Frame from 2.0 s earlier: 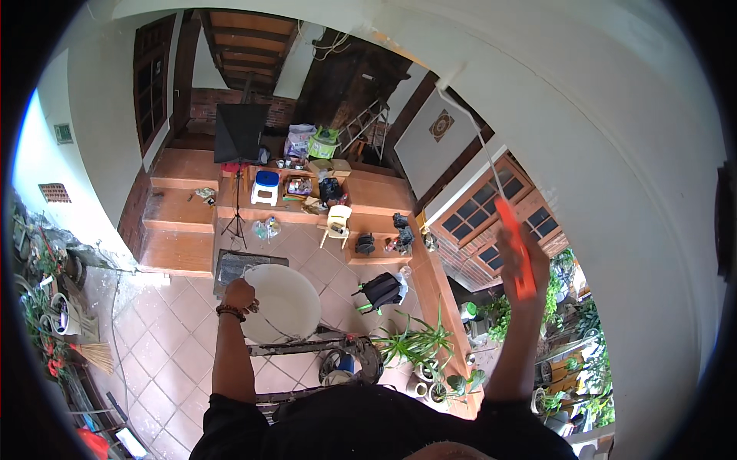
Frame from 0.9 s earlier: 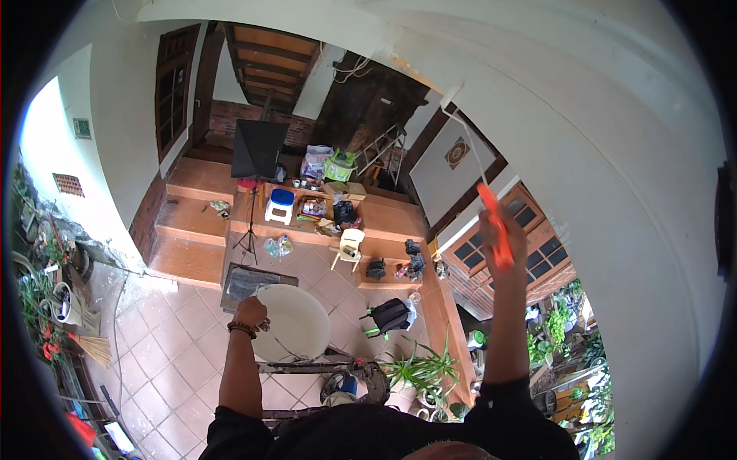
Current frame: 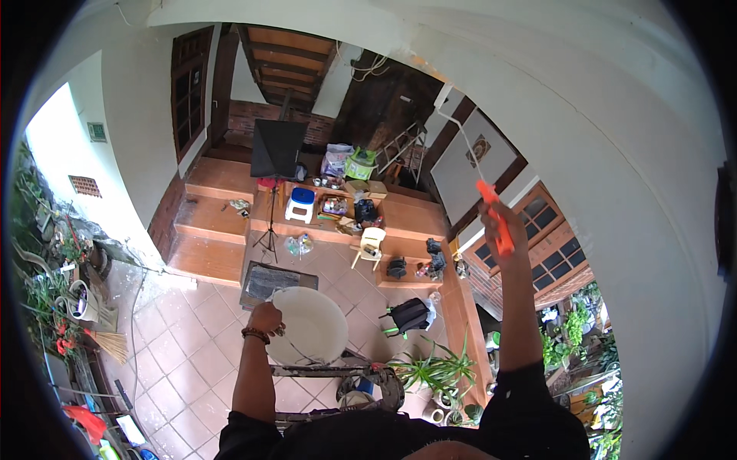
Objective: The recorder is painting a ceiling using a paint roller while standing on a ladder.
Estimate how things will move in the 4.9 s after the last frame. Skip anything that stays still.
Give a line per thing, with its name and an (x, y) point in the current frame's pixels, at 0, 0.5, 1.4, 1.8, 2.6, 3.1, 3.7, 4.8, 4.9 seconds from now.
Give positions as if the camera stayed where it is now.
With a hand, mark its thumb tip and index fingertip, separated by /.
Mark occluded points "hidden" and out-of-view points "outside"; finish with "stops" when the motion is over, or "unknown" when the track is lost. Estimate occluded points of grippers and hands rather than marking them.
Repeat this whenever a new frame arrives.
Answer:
paint roller with orange handle: (474, 161) (467, 79) (583, 276) (559, 290) (522, 272) (541, 292) (430, 280) (659, 302) (661, 313)
right hand: (502, 203)/(491, 197) (472, 90)/(469, 89) (595, 358)/(579, 333) (538, 399)/(534, 367) (525, 414)/(534, 402) (531, 428)/(548, 414) (490, 389)/(494, 395) unknown

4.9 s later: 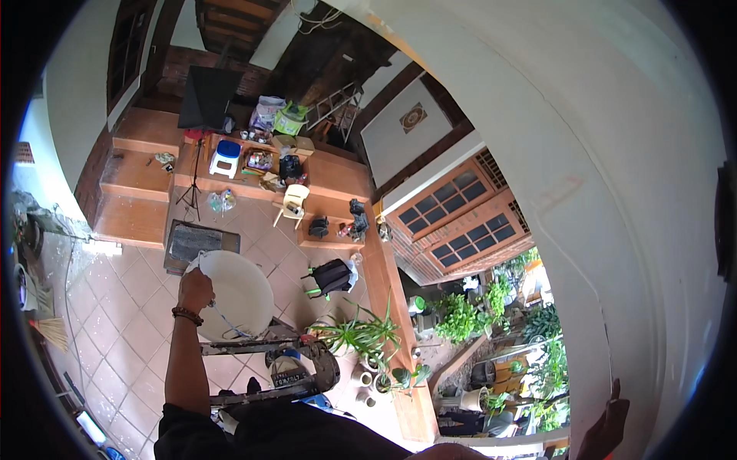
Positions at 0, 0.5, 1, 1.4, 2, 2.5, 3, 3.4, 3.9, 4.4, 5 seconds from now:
paint roller with orange handle: (601, 301) (571, 214) (604, 290) (590, 231) (586, 249) (570, 276) (581, 272) (538, 245) (561, 256) (563, 277) (573, 278)
left hand: (209, 293)/(202, 292) (209, 285)/(202, 285) (209, 282)/(207, 290) (206, 279)/(209, 291) (204, 279)/(206, 285) (209, 281)/(207, 288) (205, 276)/(209, 285) (204, 281)/(202, 287) (207, 279)/(207, 286) (209, 287)/(208, 295) (206, 279)/(205, 289)
right hand: (613, 397)/(617, 376) (609, 308)/(609, 278) (611, 389)/(620, 366) (612, 326)/(618, 301) (613, 346)/(620, 321) (592, 359)/(599, 335) (600, 369)/(605, 347) (565, 370)/(558, 379) (562, 372)/(555, 390) (565, 374)/(558, 392) (586, 379)/(583, 391)

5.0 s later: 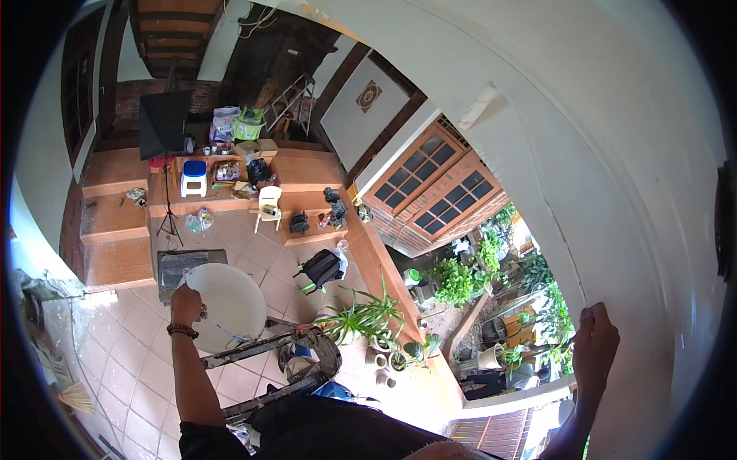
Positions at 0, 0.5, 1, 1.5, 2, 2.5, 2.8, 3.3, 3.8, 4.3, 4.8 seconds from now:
paint roller with orange handle: (550, 214) (553, 207) (562, 261) (561, 241) (508, 150) (562, 245) (514, 242) (498, 264) (488, 283) (486, 250) (487, 241)
left hand: (197, 295)/(199, 305) (199, 296)/(200, 305) (199, 300)/(199, 310) (197, 301)/(199, 310) (196, 298)/(200, 306) (196, 294)/(200, 306) (191, 296)/(195, 308) (185, 293)/(188, 302) (185, 290)/(188, 298) stops
right hand: (589, 313)/(588, 326) (590, 300)/(590, 311) (605, 342)/(603, 341) (606, 327)/(605, 338) (570, 214)/(573, 222) (601, 342)/(595, 351) (488, 350)/(482, 350) (432, 359)/(428, 358) (411, 340)/(400, 339) (407, 299)/(392, 305) (419, 290)/(399, 299)

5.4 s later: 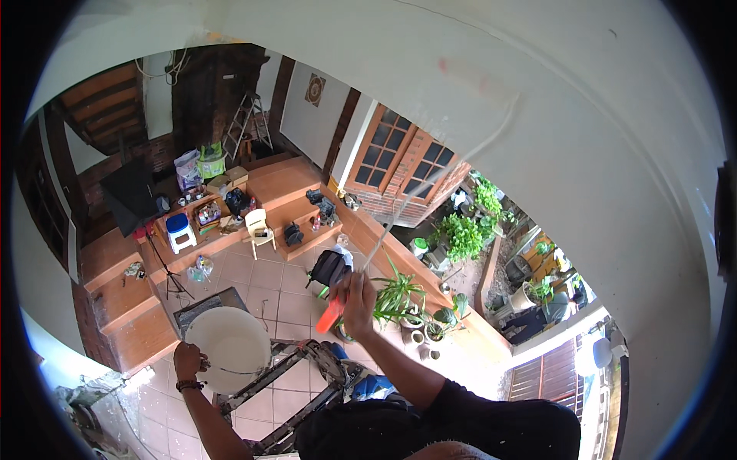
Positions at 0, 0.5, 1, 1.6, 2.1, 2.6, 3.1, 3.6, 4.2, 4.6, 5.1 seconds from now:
paint roller with orange handle: (417, 193) (404, 187) (401, 158) (432, 202) (463, 234) (474, 225) (494, 265) (507, 258) (517, 279) (533, 285) (538, 284)
right hand: (360, 273)/(346, 285) (349, 258)/(339, 274) (359, 241)/(348, 260) (410, 287)/(404, 300) (446, 323)/(441, 339) (452, 326)/(446, 344) (462, 346)/(453, 362) (460, 341)/(449, 358) (457, 339)/(443, 354) (469, 339)/(451, 352) (477, 334)/(459, 347)

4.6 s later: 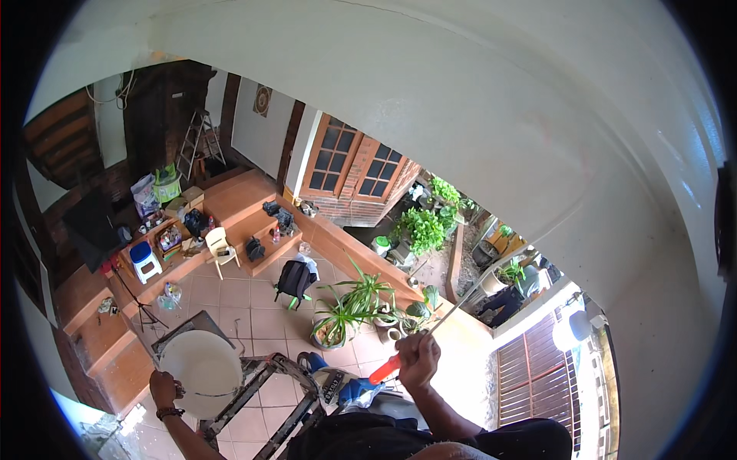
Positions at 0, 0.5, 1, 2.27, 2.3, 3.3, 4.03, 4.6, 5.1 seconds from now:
paint roller with orange handle: (493, 269) (497, 267) (469, 251) (455, 239) (450, 236) (272, 206) (247, 260) (221, 274) (175, 206)
left hand: (166, 374)/(168, 377) (168, 372)/(172, 376) (170, 373)/(177, 380) (178, 378)/(182, 387) (180, 377)/(184, 385) (173, 371)/(183, 377) (180, 375)/(189, 382) (185, 378)/(192, 386) (193, 380)/(191, 385)
right hand: (434, 332)/(417, 348) (441, 326)/(425, 342) (419, 319)/(407, 333) (442, 321)/(434, 340) (442, 313)/(434, 333) (314, 259)/(322, 276) (298, 329)/(305, 329) (291, 323)/(299, 325) (229, 239)/(234, 245)

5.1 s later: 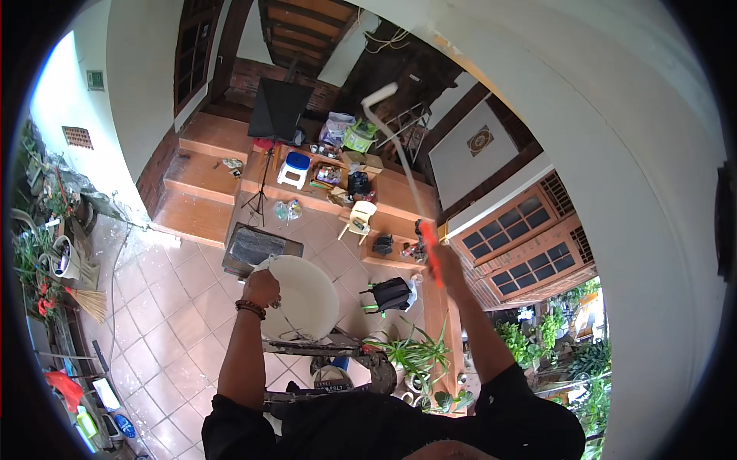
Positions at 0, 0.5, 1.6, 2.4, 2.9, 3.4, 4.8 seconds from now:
paint roller with orange handle: (411, 184) (468, 94) (577, 186) (517, 70) (591, 198) (529, 81) (493, 72)
right hand: (432, 247)/(429, 253) (478, 106)/(471, 107) (611, 268)/(590, 247) (545, 88)/(537, 88) (617, 281)/(593, 254) (560, 108)/(541, 102) (515, 92)/(507, 93)

